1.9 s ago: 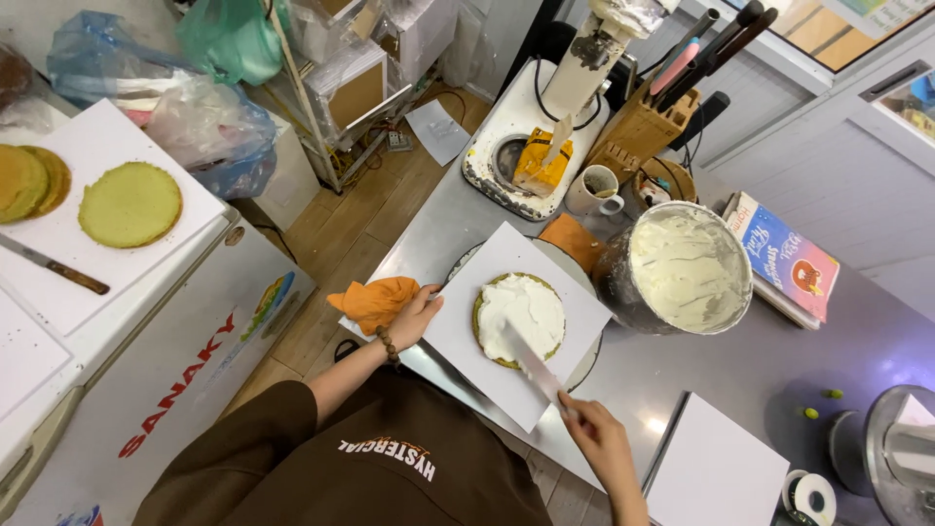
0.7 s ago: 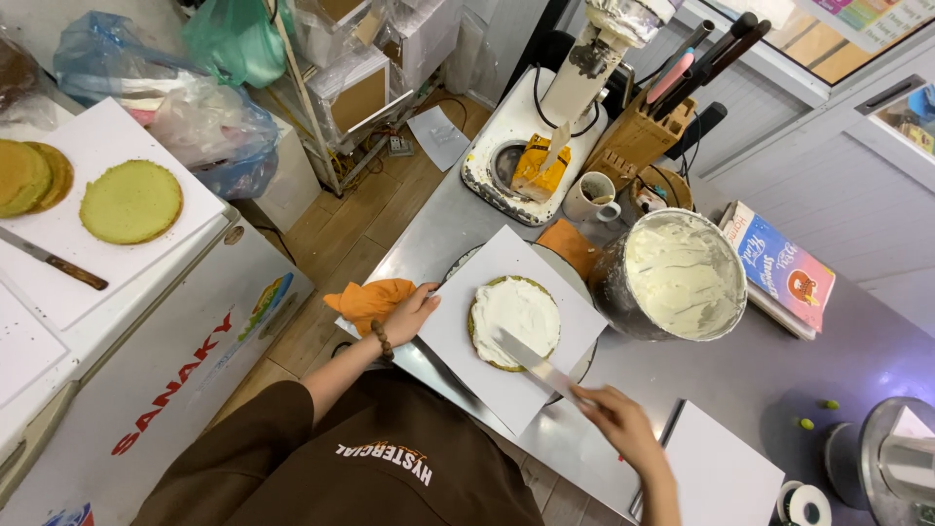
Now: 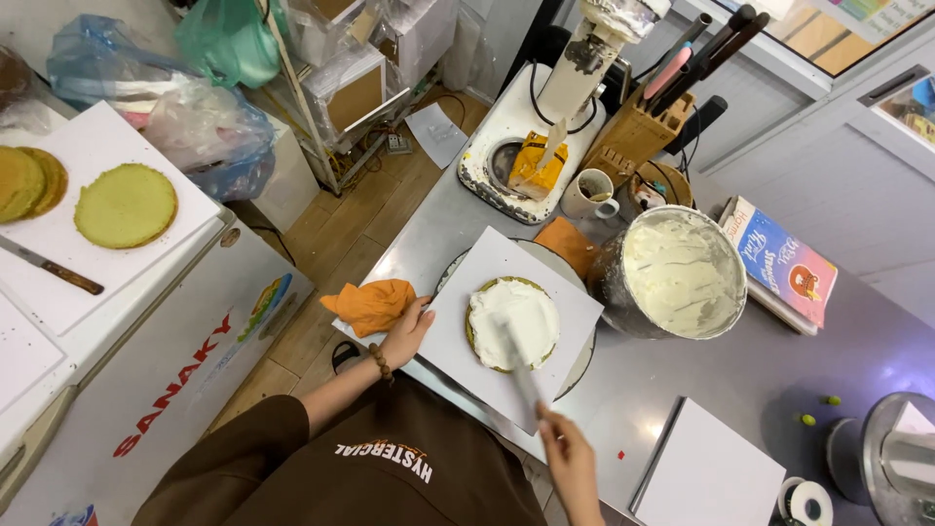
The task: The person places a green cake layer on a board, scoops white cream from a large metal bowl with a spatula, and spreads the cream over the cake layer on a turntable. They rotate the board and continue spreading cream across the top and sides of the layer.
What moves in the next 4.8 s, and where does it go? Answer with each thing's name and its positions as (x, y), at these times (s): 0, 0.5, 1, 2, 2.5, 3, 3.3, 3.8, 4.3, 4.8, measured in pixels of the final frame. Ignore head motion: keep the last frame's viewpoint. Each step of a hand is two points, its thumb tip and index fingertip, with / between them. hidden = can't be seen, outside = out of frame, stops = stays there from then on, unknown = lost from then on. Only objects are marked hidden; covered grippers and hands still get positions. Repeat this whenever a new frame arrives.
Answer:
icing spatula with pink handle: (533, 397) (561, 391) (586, 259) (601, 345) (533, 337) (466, 330) (520, 383) (656, 420) (629, 408) (621, 407)
white square cake board: (510, 327) (511, 329) (515, 333) (523, 332) (554, 327) stops
green cake layer topped with white cream: (511, 324) (513, 326) (517, 327) (525, 328) (540, 327) (558, 325) stops
plain green cake layer: (126, 206) (126, 206) (126, 206) (126, 206) (126, 206) (193, 202) (168, 195) (196, 184) (525, 267) (598, 301)
round cake turntable: (516, 323) (517, 325) (519, 328) (513, 350) (557, 326) stops
left hand: (431, 313)/(431, 299) (432, 308)/(432, 295) (436, 305)/(438, 294) (448, 312)/(441, 302) (256, 229)/(226, 203) (239, 228)/(232, 206) (202, 212)/(190, 181) (183, 184)/(175, 174) (491, 263)/(488, 240) (566, 261)/(571, 237)
right hand: (543, 425)/(545, 407) (559, 400)/(556, 379) (588, 284)/(593, 267) (593, 377)/(574, 370) unknown

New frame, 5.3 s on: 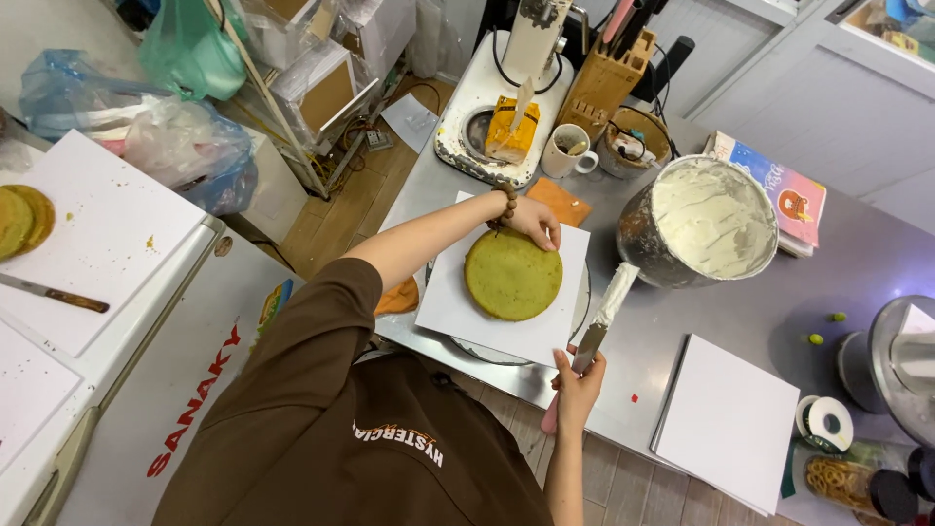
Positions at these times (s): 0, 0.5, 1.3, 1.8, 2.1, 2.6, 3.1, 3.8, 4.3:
icing spatula with pink handle: (589, 348) (587, 347) (587, 350) (642, 353) (786, 248) (738, 240) (709, 244) (682, 202) (503, 272)
left hand: (549, 253)/(553, 251) (535, 271)/(552, 245) (522, 302)/(548, 289) (452, 215)/(435, 182) (453, 275)/(435, 237) (444, 274)/(426, 241) (444, 276)/(426, 244) (446, 284)/(420, 250) (441, 296)/(428, 261)
right hand: (558, 350)/(581, 347) (559, 350)/(578, 345) (559, 352)/(576, 351) (617, 362)/(628, 361) (789, 256)/(797, 248) (733, 233)/(737, 232) (688, 235)/(695, 250) (697, 236)/(678, 196) (504, 272)/(470, 279)

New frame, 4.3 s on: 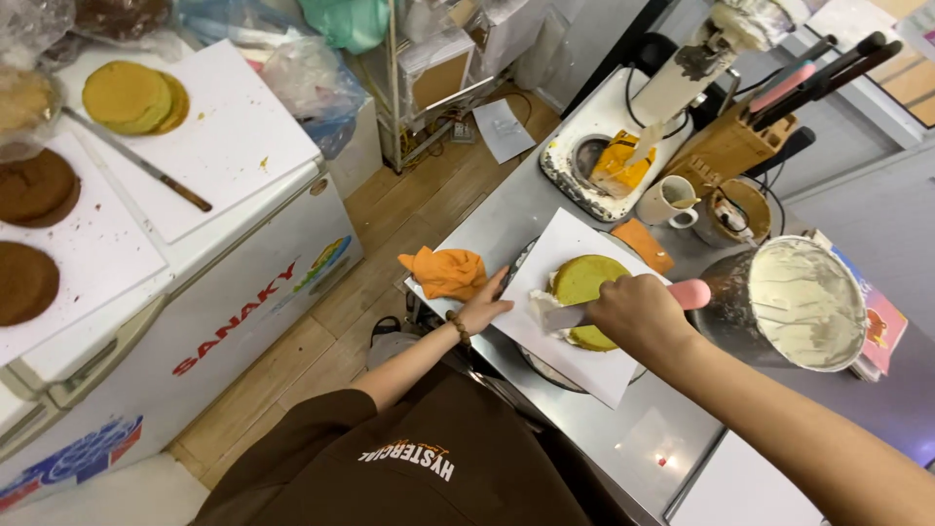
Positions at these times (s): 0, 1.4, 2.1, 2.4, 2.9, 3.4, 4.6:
icing spatula with pink handle: (614, 307) (927, 318) (849, 329) (865, 332) (667, 280) (596, 281) (780, 331)
white square cake board: (581, 308) (570, 299) (571, 301) (581, 315) (590, 319) (587, 331) (563, 312)
plain green cake layer: (593, 300) (590, 297) (598, 298) (607, 310) (600, 313) (595, 330) (590, 305)
round cake turntable: (579, 313) (577, 305) (585, 306) (590, 321) (588, 323) (581, 336) (573, 314)
left hand: (513, 305)/(507, 268) (500, 314)/(487, 278) (502, 302)/(476, 273) (508, 289)/(489, 266) (524, 365)/(513, 345) (514, 369)/(516, 353) (495, 335)/(488, 319)
right hand: (616, 307)/(575, 302) (900, 317)/(907, 308) (852, 334)/(839, 334) (895, 358)/(875, 331) (652, 290)/(650, 277) (596, 290)/(594, 293) (763, 320)/(768, 335)

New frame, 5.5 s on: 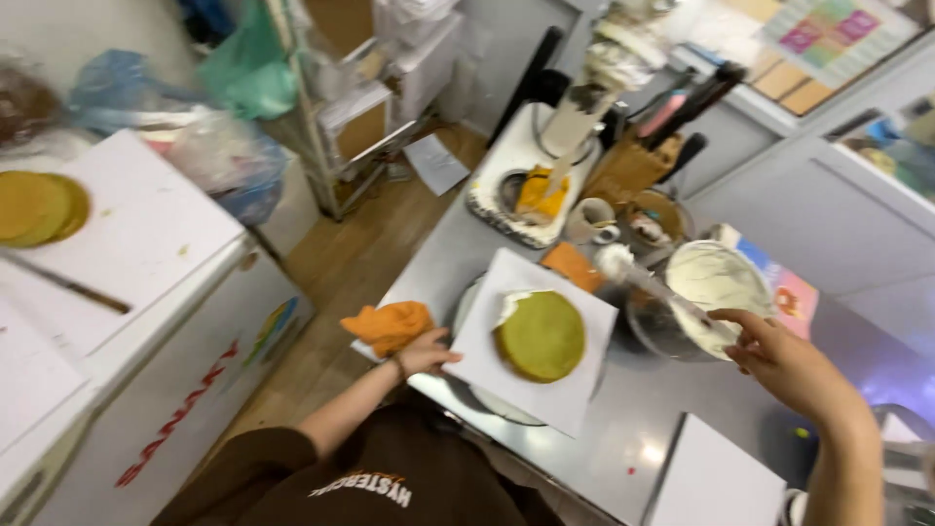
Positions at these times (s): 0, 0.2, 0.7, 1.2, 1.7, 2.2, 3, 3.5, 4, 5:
icing spatula with pink handle: (698, 314) (604, 346) (524, 308) (547, 264) (525, 311) (527, 317) (698, 280) (758, 307) (729, 312) (747, 312)
white square cake board: (530, 340) (537, 354) (534, 353) (526, 330) (528, 334) (535, 340) (508, 342) (498, 338) (479, 346) (495, 341)
plain green cake layer: (542, 335) (547, 348) (546, 349) (540, 325) (544, 332) (543, 337) (520, 336) (506, 335) (483, 343) (500, 335)
round cake turntable: (529, 346) (533, 355) (530, 355) (522, 334) (524, 340) (529, 341) (505, 340) (496, 342) (479, 348) (493, 342)
left hand: (457, 355)/(447, 331) (456, 348)/(450, 328) (457, 351)/(458, 332) (468, 374)/(463, 351) (461, 361)/(456, 334) (462, 330)/(459, 311) (440, 341)/(438, 328) (433, 374)/(436, 369) (416, 365)/(420, 364) (428, 357)/(434, 351)
right hand: (723, 345)/(713, 314) (601, 364)/(579, 341) (518, 324)/(513, 327) (539, 264)/(546, 264) (521, 311)/(528, 311) (525, 329)/(521, 329) (669, 264)/(663, 255) (750, 297)/(751, 298) (720, 304)/(715, 306) (754, 313)/(746, 321)

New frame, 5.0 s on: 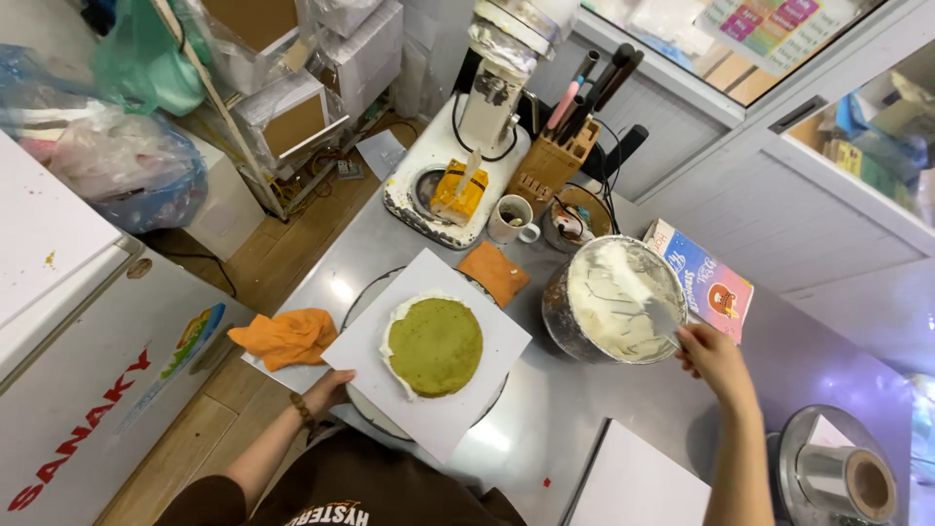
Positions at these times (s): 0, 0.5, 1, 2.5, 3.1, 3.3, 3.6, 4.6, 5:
icing spatula with pink handle: (675, 330) (478, 352) (423, 359) (407, 335) (412, 352) (425, 316) (664, 287) (682, 341) (646, 336)
white square cake board: (428, 352) (452, 344) (454, 360) (452, 343) (443, 350) (451, 352) (436, 350) (436, 357) (436, 359)
plain green cake layer: (434, 346) (463, 341) (467, 354) (466, 333) (451, 339) (456, 346) (441, 340) stops
round cake turntable: (427, 354) (445, 346) (448, 362) (445, 339) (436, 345) (442, 346) (425, 346) (416, 356) (419, 353)
left hand: (351, 370)/(365, 362) (390, 388)/(387, 363) (378, 384)/(384, 368) (378, 342)/(378, 321) (364, 304)/(363, 295) (360, 309)/(360, 298) (340, 321)/(344, 313) (339, 331)/(339, 324) (311, 346)/(321, 344)
right hand: (681, 331)/(674, 340) (478, 366)/(460, 339) (418, 365)/(408, 359) (408, 350)/(409, 351) (394, 361)/(402, 363) (426, 333)/(420, 323) (654, 285)/(650, 276) (688, 338)/(679, 341) (629, 323)/(630, 330)

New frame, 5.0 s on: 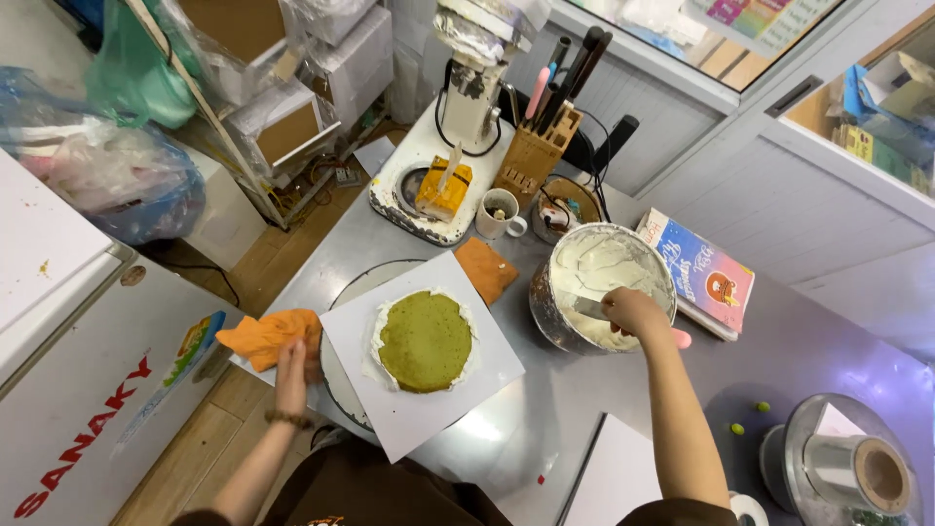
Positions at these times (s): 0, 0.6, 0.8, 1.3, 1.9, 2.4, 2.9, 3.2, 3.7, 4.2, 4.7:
icing spatula with pink handle: (625, 320) (645, 320) (629, 307) (637, 326) (395, 359) (389, 342) (398, 330) (398, 323) (386, 349) (373, 344) (365, 316)
white square cake board: (422, 354) (441, 351) (443, 351) (441, 351) (445, 366) (441, 356) (442, 360) (437, 364) (434, 361) (411, 358) (412, 360)
plain green cake layer: (425, 340) (445, 338) (448, 337) (451, 341) (456, 355) (456, 347) (455, 352) (451, 357) (448, 351) (425, 350) (426, 353)
round cake turntable: (405, 348) (424, 347) (428, 347) (431, 343) (436, 354) (433, 344) (434, 350) (429, 354) (433, 350) (414, 354) (412, 353)
left hand: (297, 343)/(308, 342) (396, 436)/(398, 430) (398, 433)/(399, 430) (367, 403)/(367, 397) (355, 354)/(368, 347) (361, 373)/(372, 362) (360, 373)/(372, 361) (364, 396)/(368, 367) (349, 324)/(353, 310) (365, 422)/(372, 389) (372, 432)/(378, 395)
right hand: (608, 308)/(609, 316) (637, 309)/(633, 323) (622, 297)/(618, 311) (650, 344)/(641, 323) (389, 365)/(392, 363) (385, 351)/(383, 349) (390, 360)/(385, 351) (391, 334)/(388, 334) (381, 369)/(385, 367) (365, 353)/(369, 347) (356, 323)/(358, 322)

